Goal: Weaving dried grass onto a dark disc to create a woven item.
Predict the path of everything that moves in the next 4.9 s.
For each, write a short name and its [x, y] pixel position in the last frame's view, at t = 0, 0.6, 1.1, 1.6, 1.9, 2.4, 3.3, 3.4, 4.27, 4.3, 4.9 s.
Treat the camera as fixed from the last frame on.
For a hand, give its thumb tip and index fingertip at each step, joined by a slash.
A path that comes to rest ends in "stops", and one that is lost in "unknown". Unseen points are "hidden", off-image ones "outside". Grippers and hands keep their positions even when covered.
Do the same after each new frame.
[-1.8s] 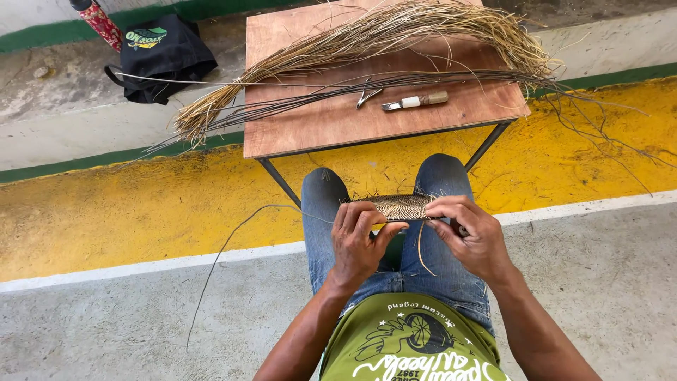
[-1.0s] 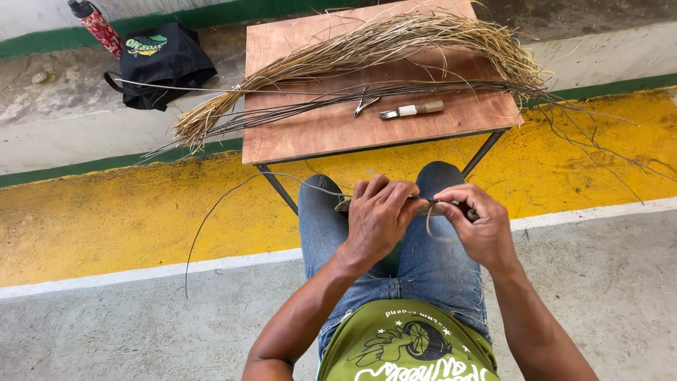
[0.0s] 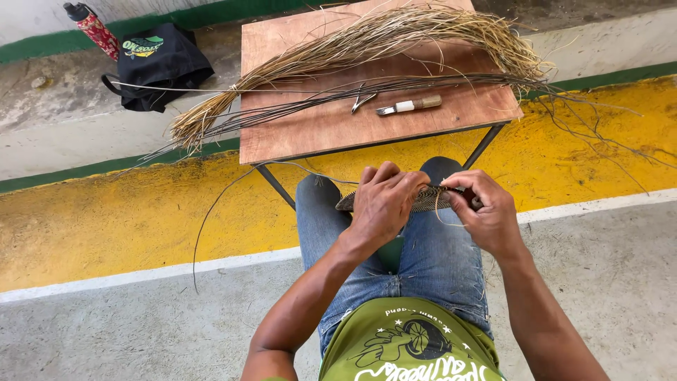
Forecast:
blue-handled awl: [475, 201] [475, 186] [471, 173] [484, 179] [488, 180] [476, 182] [495, 188] [500, 183] [480, 181] [479, 181] [473, 185]
short dried grass strand: [438, 213] [442, 172] [445, 159] [451, 171] [451, 172] [446, 178] [452, 181] [451, 179] [448, 170] [448, 170] [444, 179]
left hand: [424, 192]/[427, 181] [422, 186]/[424, 177] [424, 186]/[430, 173] [423, 187]/[433, 172] [418, 188]/[436, 171] [420, 190]/[440, 171] [426, 184]/[429, 176] [426, 183]/[430, 174] [418, 189]/[431, 173] [418, 189]/[431, 173] [416, 195]/[442, 174]
right hand: [445, 196]/[446, 185] [452, 165]/[456, 165] [445, 153]/[443, 143] [456, 162]/[454, 156] [460, 162]/[458, 158] [447, 176]/[442, 164] [467, 168]/[469, 168] [467, 162]/[473, 162] [448, 166]/[445, 158] [448, 167]/[445, 159] [445, 181]/[433, 180]

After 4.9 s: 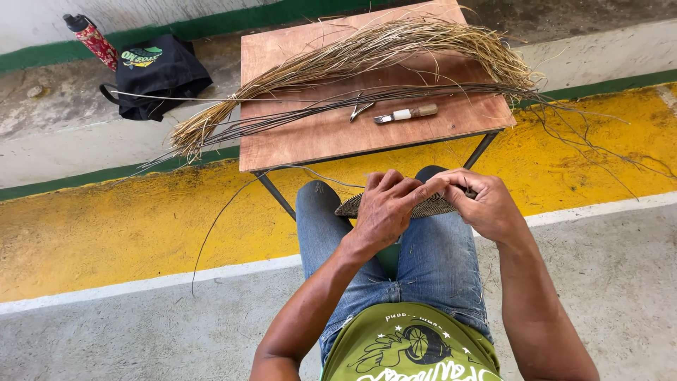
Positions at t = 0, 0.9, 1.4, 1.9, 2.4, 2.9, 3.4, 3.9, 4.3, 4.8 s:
blue-handled awl: [470, 193] [468, 202] [467, 208] [478, 197] [482, 182] [474, 197] [475, 203] [476, 203] [477, 198] [471, 204]
short dried grass strand: [441, 186] [435, 199] [442, 191] [449, 184] [448, 175] [444, 185] [446, 188] [446, 188] [446, 182] hidden
left hand: [414, 202]/[439, 182] [422, 189]/[431, 170] [431, 193]/[435, 179] [432, 197]/[436, 184] [442, 199]/[433, 193] [429, 197]/[436, 186] [424, 196]/[441, 176] [424, 198]/[443, 173] [421, 197]/[444, 176] [427, 188]/[438, 161]
right hand: [443, 188]/[431, 187] [438, 215]/[438, 213] [447, 185]/[454, 181] [456, 179]/[459, 177] [452, 168]/[459, 150] [447, 181]/[446, 172] [450, 186]/[450, 176] [451, 187]/[452, 179] [456, 185]/[452, 162] [427, 215]/[428, 210]

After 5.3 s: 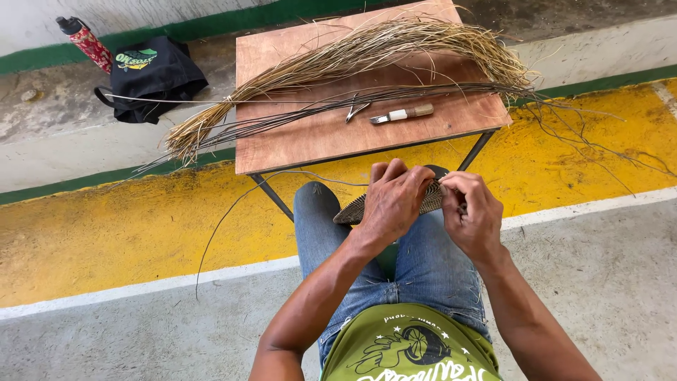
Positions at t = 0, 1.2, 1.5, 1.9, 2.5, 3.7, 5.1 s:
blue-handled awl: [462, 210] [471, 195] [472, 195] [472, 195] [468, 194] [475, 220] hidden
left hand: [431, 185]/[432, 175] [431, 194]/[429, 185] [417, 200]/[429, 178] [418, 198]/[430, 176] [419, 198]/[436, 175] [422, 217]/[423, 191] [404, 227]/[400, 210]
right hand: [442, 186]/[449, 181] [439, 193]/[436, 178] [439, 188]/[439, 175] [440, 188]/[438, 175] [438, 188]/[436, 180] [444, 222]/[448, 204] [440, 228]/[436, 215]

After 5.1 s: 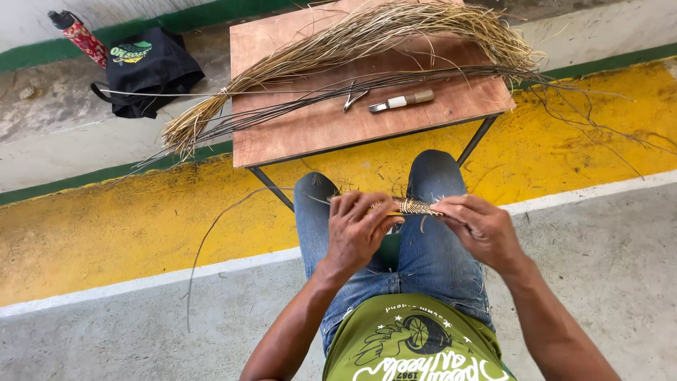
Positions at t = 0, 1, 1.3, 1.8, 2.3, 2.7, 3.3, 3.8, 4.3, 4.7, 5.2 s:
oval woven disc: [400, 207] [400, 199] [396, 199] [405, 200] [400, 193] [398, 195] [396, 195] [396, 196] [396, 196] [399, 200] [404, 190]
blue-handled awl: hidden hidden hidden [554, 170] [474, 209] [465, 205] hidden hidden hidden [468, 174] [448, 285]
left hand: [401, 223]/[397, 205] [425, 188]/[426, 179] [431, 186]/[429, 178] [432, 191]/[435, 185] [425, 180]/[441, 162] [430, 178]/[430, 169] [431, 175]/[421, 169] [421, 180]/[420, 172] [424, 182]/[422, 175] [424, 189]/[426, 182] [425, 165]/[420, 160]
right hand: [439, 222]/[434, 209] [434, 194]/[438, 187] [439, 191]/[445, 188] [483, 142]/[491, 142] [443, 180]/[446, 171] [440, 178]/[448, 174] [438, 170]/[436, 161] [429, 180]/[432, 169] [439, 181]/[436, 176] [441, 174]/[444, 173] [432, 240]/[431, 241]

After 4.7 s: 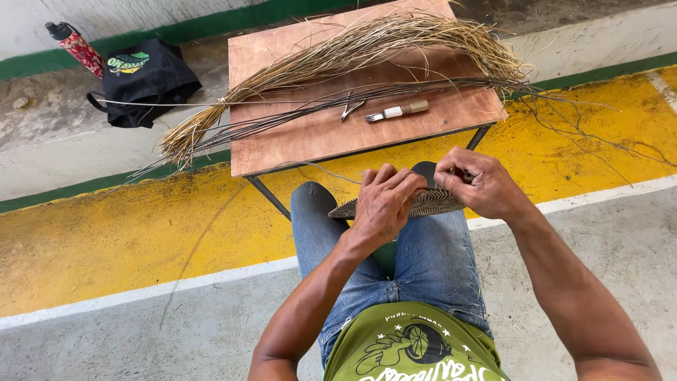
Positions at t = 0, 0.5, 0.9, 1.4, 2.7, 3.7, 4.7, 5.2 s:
oval woven disc: [397, 204] [402, 194] [403, 194] [403, 195] [387, 226] [374, 227] stops
blue-handled awl: [465, 177] [445, 287] [438, 242] [431, 226] [361, 290] stops
small knife with taped wooden handle: [397, 112] [397, 112] [397, 112] [397, 112] [387, 115] [387, 77] [415, 138] [530, 165]
long dried grass strand: hidden hidden hidden hidden hidden hidden [351, 122] [433, 144]
left hand: [421, 193]/[424, 186] [422, 169]/[418, 165] [419, 171]/[422, 164] [419, 174]/[420, 166] [392, 247]/[391, 233] [388, 255]/[383, 242] [310, 120]/[300, 102] [324, 122]/[313, 104]
right hand: [438, 179]/[442, 177] [430, 244]/[429, 245] [435, 226]/[425, 226] [434, 202]/[414, 209] [387, 123]/[381, 106] [385, 79]/[379, 55] [396, 138]/[395, 131] [520, 166]/[512, 172]

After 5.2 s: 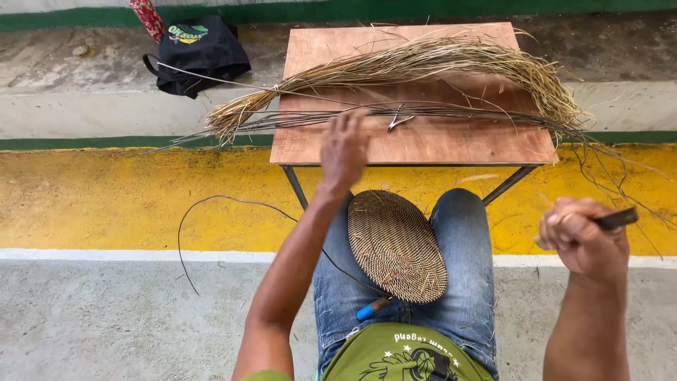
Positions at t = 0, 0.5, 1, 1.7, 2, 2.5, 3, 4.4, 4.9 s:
small knife with taped wooden handle: [592, 226] [562, 225] [529, 231] [503, 223] [481, 238] [475, 239] [489, 226] outside [606, 212]
long dried grass strand: [481, 178] [471, 211] [471, 207] [468, 200] [465, 199] [464, 197] [466, 198] [476, 183] [393, 180]
left hand: [370, 131]/[363, 110] [447, 239]/[446, 228] [436, 232]/[444, 240] [442, 238]/[446, 243] [438, 232]/[443, 240] [438, 235]/[442, 241] [436, 233]/[442, 240] [313, 184]/[314, 187] [383, 202]/[391, 200]
right hand: [572, 221]/[562, 225] [525, 212]/[521, 207] [493, 215]/[488, 213] [472, 217]/[463, 219] [466, 241]/[462, 228] [455, 241]/[458, 219] [477, 226]/[476, 207] [660, 205]/[644, 219] [610, 203]/[595, 210]

